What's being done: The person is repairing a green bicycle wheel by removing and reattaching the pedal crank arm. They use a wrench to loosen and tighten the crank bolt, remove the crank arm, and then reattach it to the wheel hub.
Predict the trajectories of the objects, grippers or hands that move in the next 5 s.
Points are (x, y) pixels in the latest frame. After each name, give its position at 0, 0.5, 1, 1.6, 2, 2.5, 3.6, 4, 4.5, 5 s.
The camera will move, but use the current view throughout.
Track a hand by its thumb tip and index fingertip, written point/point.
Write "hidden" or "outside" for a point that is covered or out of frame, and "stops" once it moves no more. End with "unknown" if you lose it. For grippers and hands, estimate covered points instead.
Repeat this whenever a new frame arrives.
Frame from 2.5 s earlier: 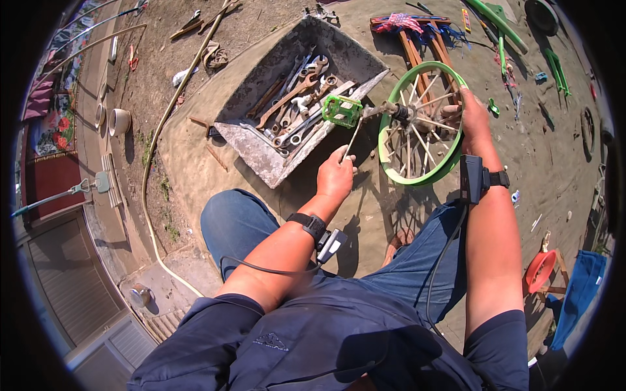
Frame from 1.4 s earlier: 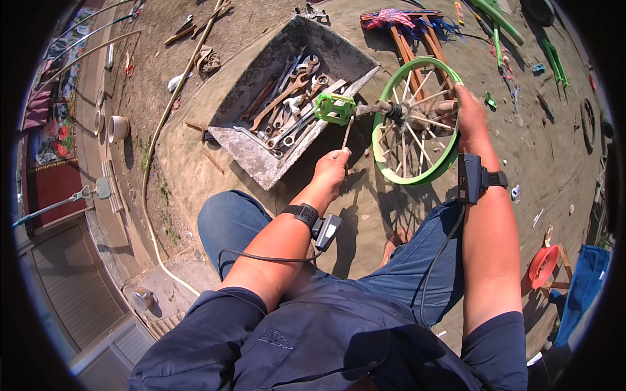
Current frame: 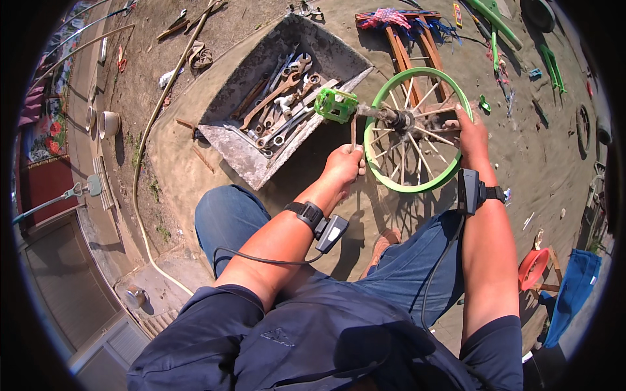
green spoked wheel with cranks and pedals: (416, 128) (415, 128) (411, 116) (402, 124) (422, 141) (432, 149) (426, 148) (431, 146) (433, 146) (438, 147)
slim dark steel wrench: (353, 134) (357, 136) (360, 124) (394, 158) (432, 171) (437, 195) (445, 200) (399, 174) (255, 128) (268, 138)
left hand: (363, 148)/(365, 153) (365, 150)/(368, 157) (370, 146)/(370, 150) (392, 174)/(389, 157) (412, 197)/(414, 179) (416, 220)/(417, 207) (432, 225)/(424, 220) (392, 192)/(385, 195) (247, 131)/(242, 133) (257, 145)/(257, 141)
right hand: (459, 105)/(454, 109) (455, 128)/(463, 127) (461, 123)/(463, 127) (507, 90)/(462, 79) (491, 150)/(497, 132) (507, 196)/(505, 175) (505, 193)/(501, 174) (515, 188)/(509, 168) (520, 188)/(513, 167) (527, 195)/(519, 173)

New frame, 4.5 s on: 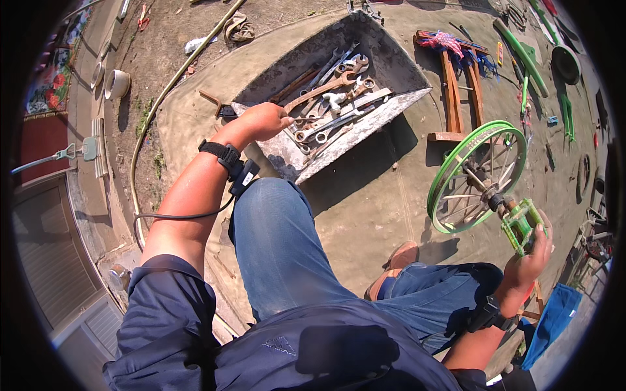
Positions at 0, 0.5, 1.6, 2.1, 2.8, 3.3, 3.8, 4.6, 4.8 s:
slim dark steel wrench: (301, 119) (307, 132) hidden hidden hidden hidden hidden hidden hidden
large rusty open-ended wrench: (317, 93) (317, 93) (327, 89) (341, 120) stops
long steel ring spanner: hidden hidden hidden (321, 76) (326, 73) (323, 81) (297, 121) (317, 133) (317, 133)
left hand: (294, 121)/(284, 122) (294, 138)/(294, 133) (321, 108)/(316, 92) (331, 128)/(328, 119) (328, 96)/(326, 89) (324, 104)/(325, 99) (284, 143)/(287, 133) (313, 105)/(309, 100) (318, 105)/(313, 100)
right hand: (542, 227)/(537, 209) (545, 234)/(541, 214) (549, 245)/(545, 226) (549, 239)/(543, 220) (548, 240)/(543, 221) (548, 240)/(545, 210) (545, 240)/(545, 219) (550, 238)/(547, 221) (552, 235)/(545, 216)

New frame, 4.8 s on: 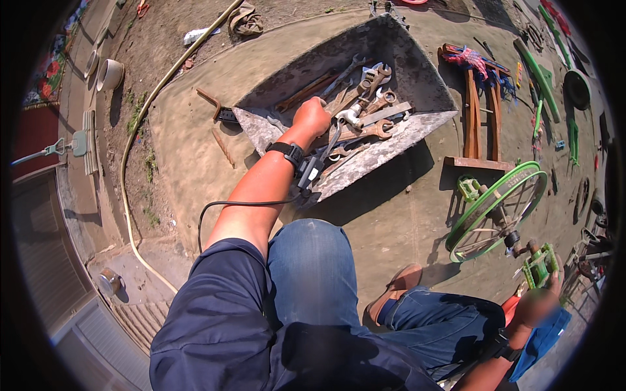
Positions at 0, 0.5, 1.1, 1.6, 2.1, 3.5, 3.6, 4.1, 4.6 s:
green spoked wheel with cranks and pedals: (497, 212) (497, 212) (497, 213) (498, 213) (496, 212) (515, 225) stops
flat rusty wrench: hidden (345, 100) (344, 98) (329, 95) (315, 85) (499, 252) (499, 253) (492, 263) (494, 252)
rusty ring spanner: hidden (359, 95) (355, 94) (340, 92) (328, 90) (342, 89) stops
left hand: (328, 113)/(322, 107) (332, 121)/(329, 117) (329, 119)/(325, 111) (325, 121)/(322, 116) (319, 99)/(317, 101) (483, 263)/(480, 257) (484, 267)/(475, 266) (481, 278)/(476, 278) (485, 267)/(475, 273)
right hand: (556, 273)/(552, 253) (556, 274)/(553, 254) (555, 275)/(552, 255) (555, 282)/(555, 264) (553, 280)/(553, 263) (542, 269)/(545, 251) (542, 270)/(545, 252) (541, 273)/(542, 256) (553, 258)/(548, 238)

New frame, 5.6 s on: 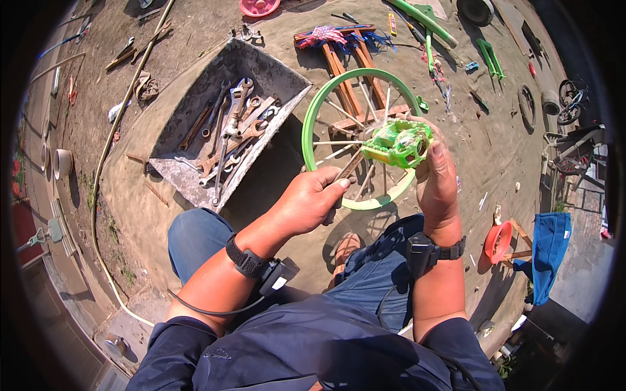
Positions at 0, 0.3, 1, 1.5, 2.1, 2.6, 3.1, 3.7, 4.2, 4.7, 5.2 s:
green spoked wheel with cranks and pedals: (364, 139) (364, 138) (365, 139) (363, 139) (360, 138) (346, 132) (342, 130) (351, 141) (380, 165) (377, 180) (376, 180)
flat rusty wrench: (349, 167) (351, 165) (357, 161) (357, 162) (351, 154) (303, 136) (294, 136) (290, 139) (312, 159) (311, 171) (313, 172)
left hand: (348, 183)/(345, 196) (348, 181)/(345, 194) (353, 182)/(357, 186) (356, 181)/(355, 193) (348, 174)/(345, 184) (305, 155)/(295, 145) (296, 151)/(288, 143) (293, 151)/(285, 146) (313, 168)/(302, 176) (315, 178)/(306, 191) (316, 179)/(308, 193)
right hand: (437, 141)/(411, 117) (430, 150)/(411, 130) (438, 151)/(407, 132) (446, 143)/(415, 130) (382, 146)/(382, 126) (353, 131)/(361, 117) (340, 123)/(351, 115) (332, 123)/(343, 117) (337, 145)/(351, 135) (336, 159)/(353, 143) (336, 158)/(353, 143)

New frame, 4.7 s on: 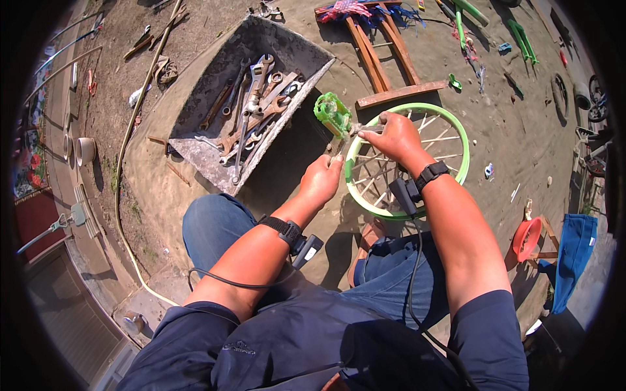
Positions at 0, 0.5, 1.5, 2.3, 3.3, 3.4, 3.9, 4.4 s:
flat rusty wrench: (335, 149) (338, 150) (336, 142) (337, 142) (352, 145) (353, 146) (345, 150) (341, 150)
left hand: (340, 157)/(331, 171) (341, 158)/(332, 172) (336, 150)/(328, 160) (338, 153)/(337, 158) (354, 157)/(360, 142) (356, 159)/(362, 143) (344, 160)/(340, 153) (342, 161)/(335, 153)
right hand: (362, 136)/(381, 120) (362, 135)/(381, 120) (364, 129)/(381, 122) (363, 128)/(380, 121) (388, 120)/(394, 112) (388, 120)/(394, 112) (384, 130)/(388, 127) (383, 133)/(386, 128)

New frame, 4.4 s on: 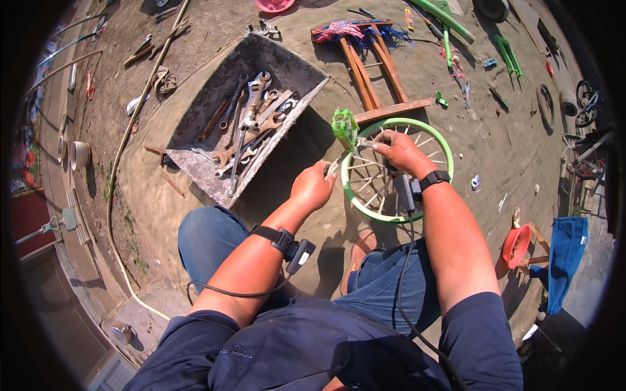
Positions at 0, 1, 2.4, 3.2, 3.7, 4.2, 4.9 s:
green spoked wheel with cranks and pedals: (397, 170) (397, 170) (601, 235) hidden hidden hidden hidden
right hand: (373, 148)/(377, 144) (372, 153)/(376, 146) (605, 226)/(597, 221) unknown

